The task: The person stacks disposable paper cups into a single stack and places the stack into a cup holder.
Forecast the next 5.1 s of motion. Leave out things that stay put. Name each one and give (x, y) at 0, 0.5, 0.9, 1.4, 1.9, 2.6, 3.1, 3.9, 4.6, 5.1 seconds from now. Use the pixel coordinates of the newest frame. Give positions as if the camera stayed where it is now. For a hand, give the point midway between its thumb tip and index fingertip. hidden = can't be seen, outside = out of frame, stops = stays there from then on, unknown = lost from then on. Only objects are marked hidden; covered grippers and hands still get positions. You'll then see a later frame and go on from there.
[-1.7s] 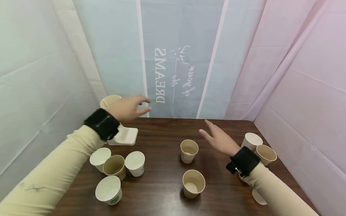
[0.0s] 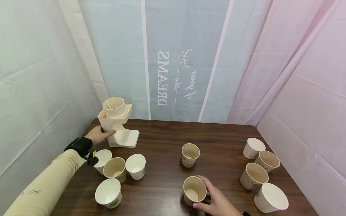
cream plastic cup holder: (115, 122) (118, 123) (127, 127) (139, 131) (142, 131) stops
brown paper cup: (195, 191) (195, 191) (194, 191) (190, 195) (188, 196) stops
left hand: (112, 130) (112, 131) (123, 134) (136, 139) (140, 139) (128, 134) (107, 137) (103, 183) (111, 192) (109, 190)
right hand: (197, 193) (196, 194) (196, 194) (192, 200) stops

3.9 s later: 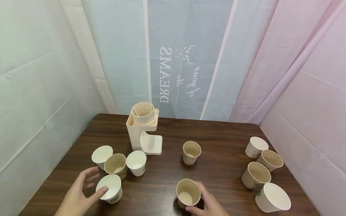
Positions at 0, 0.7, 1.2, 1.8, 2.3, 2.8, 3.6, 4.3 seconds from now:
white paper cup with green print: (110, 188) (110, 189) (107, 188) (109, 187) (146, 179) (173, 174) (188, 179) (186, 181)
left hand: (103, 180) (111, 188) (110, 187) (113, 185) (151, 179) (179, 174) (193, 177) (191, 180)
right hand: (189, 198) (189, 199) (189, 199) (189, 198) (189, 198) (188, 195) (186, 187) (186, 186)

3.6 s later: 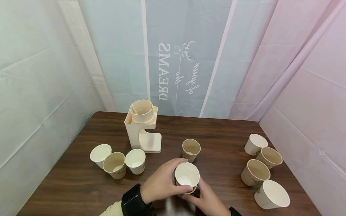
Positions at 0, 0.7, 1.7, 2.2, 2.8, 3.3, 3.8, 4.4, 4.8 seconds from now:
left hand: (193, 176) (190, 178) (178, 167) (119, 153) (81, 153) (89, 155) (95, 155) (97, 154) (94, 155)

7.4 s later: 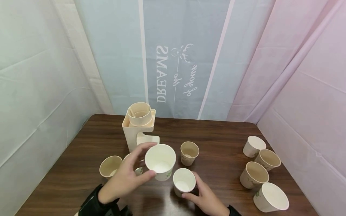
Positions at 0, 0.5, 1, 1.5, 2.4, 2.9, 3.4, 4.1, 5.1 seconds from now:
white paper cup with green print: (184, 181) (185, 187) (185, 190) (185, 190) hidden hidden hidden hidden hidden
white paper cup with green print: (161, 161) (180, 168) (186, 174) (185, 177) (184, 180) (184, 180) (184, 181) (184, 180) hidden
left hand: (159, 159) (180, 166) (187, 172) (186, 177) (185, 180) (182, 176) (166, 163) (112, 155) (110, 169)

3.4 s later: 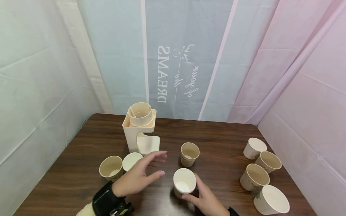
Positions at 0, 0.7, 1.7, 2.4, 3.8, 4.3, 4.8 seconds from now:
brown paper cup: (111, 168) (111, 168) (112, 169) (110, 169) (120, 152) (151, 152) (179, 157)
left hand: (167, 164) (112, 155) (110, 169) (108, 167) (120, 151) (153, 151) (182, 157)

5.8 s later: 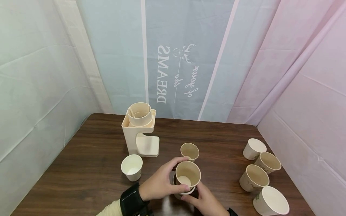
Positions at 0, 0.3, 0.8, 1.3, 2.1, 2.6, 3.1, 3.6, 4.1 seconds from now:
brown paper cup: (188, 176) (187, 177) (185, 179) (184, 180) stops
left hand: (192, 174) (190, 176) (189, 179) (188, 180) (187, 180) (184, 175) (164, 167) (122, 160) (113, 161)

